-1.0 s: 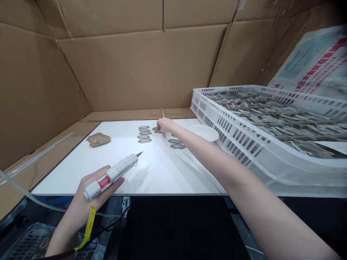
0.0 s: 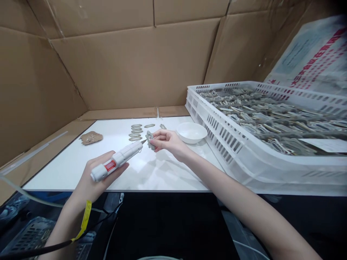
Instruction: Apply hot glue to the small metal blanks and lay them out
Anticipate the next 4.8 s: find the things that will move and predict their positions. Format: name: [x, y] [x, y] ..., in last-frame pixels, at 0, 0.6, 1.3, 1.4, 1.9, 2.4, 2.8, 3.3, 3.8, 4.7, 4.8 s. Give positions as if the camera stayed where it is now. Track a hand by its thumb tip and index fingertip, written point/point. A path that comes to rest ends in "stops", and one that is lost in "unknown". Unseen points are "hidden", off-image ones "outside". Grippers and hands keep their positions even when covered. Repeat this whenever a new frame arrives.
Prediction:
white hot glue gun: [118, 160] [122, 158] [125, 158] [126, 158] [128, 159] [128, 159] [121, 154] [117, 158] [118, 167] [120, 163] [120, 164]
small oval metal blank: [150, 140] [152, 142] [152, 141] [152, 141] [152, 141] [152, 141] [153, 140] [154, 138] [156, 135] [153, 138] [153, 138]
left hand: [126, 165]/[115, 172] [129, 163]/[118, 170] [130, 161]/[119, 170] [131, 161]/[119, 169] [131, 161]/[121, 170] [130, 161]/[121, 169] [125, 158]/[115, 167] [125, 163]/[114, 169] [126, 174]/[114, 180] [130, 170]/[125, 172] [131, 170]/[126, 172]
right hand: [148, 141]/[152, 140] [149, 141]/[153, 141] [149, 140]/[154, 140] [149, 140]/[154, 140] [149, 140]/[154, 140] [149, 140]/[154, 140] [151, 139]/[156, 139] [154, 137]/[156, 136] [155, 136]/[158, 134] [152, 140]/[155, 137] [152, 140]/[155, 138]

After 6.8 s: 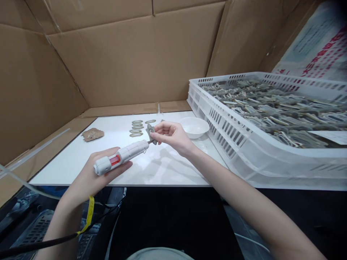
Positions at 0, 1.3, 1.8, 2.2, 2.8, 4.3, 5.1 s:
white hot glue gun: [122, 157] [122, 155] [122, 155] [122, 156] [122, 156] [118, 160] [108, 159]
small oval metal blank: [151, 134] [151, 134] [151, 134] [151, 135] [150, 135] [152, 134] [154, 125]
left hand: [131, 164]/[120, 170] [132, 163]/[119, 170] [131, 164]/[122, 168] [131, 163]/[124, 167] [131, 163]/[124, 167] [129, 167]/[116, 177] [115, 165]/[118, 175]
right hand: [149, 135]/[153, 133] [150, 135]/[153, 135] [149, 136]/[153, 135] [149, 136]/[153, 136] [148, 136]/[153, 136] [150, 134]/[154, 134] [154, 126]/[153, 124]

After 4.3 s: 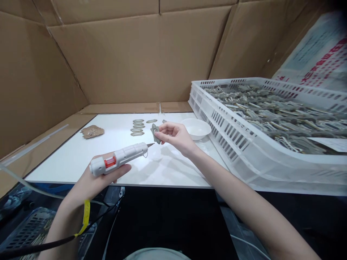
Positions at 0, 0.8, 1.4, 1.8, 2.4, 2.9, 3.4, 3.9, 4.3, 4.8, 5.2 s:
white hot glue gun: [120, 158] [110, 157] [110, 157] [110, 157] [108, 156] [118, 149] [131, 149] [133, 149] [134, 149] stops
small oval metal blank: [156, 134] [155, 125] stops
small oval metal blank: [152, 121] [152, 121] [152, 121] [152, 122] [147, 127] [156, 137] stops
left hand: [132, 166]/[118, 175] [117, 163]/[119, 174] [118, 164]/[118, 175] [118, 164]/[116, 177] [118, 162]/[116, 178] [128, 156]/[124, 161] [137, 154]/[126, 160] [139, 153]/[126, 160] [139, 153]/[127, 160] stops
right hand: [154, 134]/[157, 134] [155, 126]/[154, 124] [154, 122]/[150, 120] [153, 123]/[152, 120] [146, 129]/[148, 129] [153, 135]/[157, 134] [153, 136]/[158, 135] [154, 135]/[158, 135] stops

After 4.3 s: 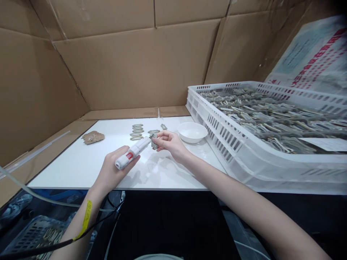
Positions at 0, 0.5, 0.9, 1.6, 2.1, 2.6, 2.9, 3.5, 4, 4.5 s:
white hot glue gun: [133, 153] [135, 154] [135, 155] [135, 155] [123, 150] [124, 161] [124, 167] [127, 160] stops
left hand: [138, 157]/[126, 164] [137, 157]/[128, 164] [136, 157]/[128, 165] [136, 157]/[127, 165] [130, 154]/[121, 162] [130, 166]/[121, 171] [131, 171]/[121, 178] [135, 166]/[127, 170] [136, 166]/[124, 173] [136, 166]/[124, 174]

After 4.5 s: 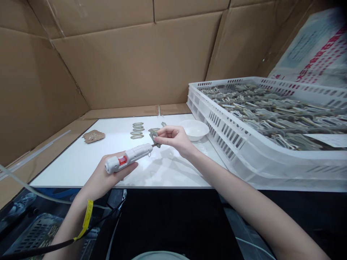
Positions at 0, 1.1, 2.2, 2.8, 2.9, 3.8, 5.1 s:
white hot glue gun: [129, 158] [125, 157] [106, 156] [107, 159] [107, 159] [103, 152] [124, 146]
small oval metal blank: [156, 138] [156, 136] [156, 118] [155, 123] stops
small oval metal blank: [138, 123] [138, 123] [138, 123] [138, 123] [138, 123] [137, 116] [152, 132]
left hand: [137, 164]/[125, 172] [135, 163]/[126, 169] [114, 160]/[110, 180] [114, 161]/[119, 172] [114, 162]/[120, 171] [110, 157]/[115, 166] [131, 148]/[134, 150]
right hand: [154, 140]/[156, 137] [155, 137]/[158, 135] [155, 120]/[155, 118] [152, 123]/[150, 120] [148, 122]/[145, 120] [136, 117]/[137, 118] [149, 129]/[153, 132]

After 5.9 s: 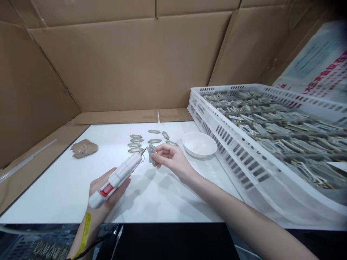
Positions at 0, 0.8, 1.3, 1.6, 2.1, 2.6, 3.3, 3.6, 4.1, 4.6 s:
white hot glue gun: [117, 179] [123, 174] [127, 174] [128, 174] [128, 173] [130, 173] [130, 173] [130, 173] [127, 172] [122, 170]
left hand: [128, 178]/[129, 173] [131, 178]/[124, 185] [133, 179]/[126, 185] [133, 179]/[124, 187] [133, 179]/[125, 186] [132, 178]/[124, 187] [129, 178]/[123, 187] [129, 178]/[123, 188] [129, 177]/[122, 187] [128, 174]/[120, 183]

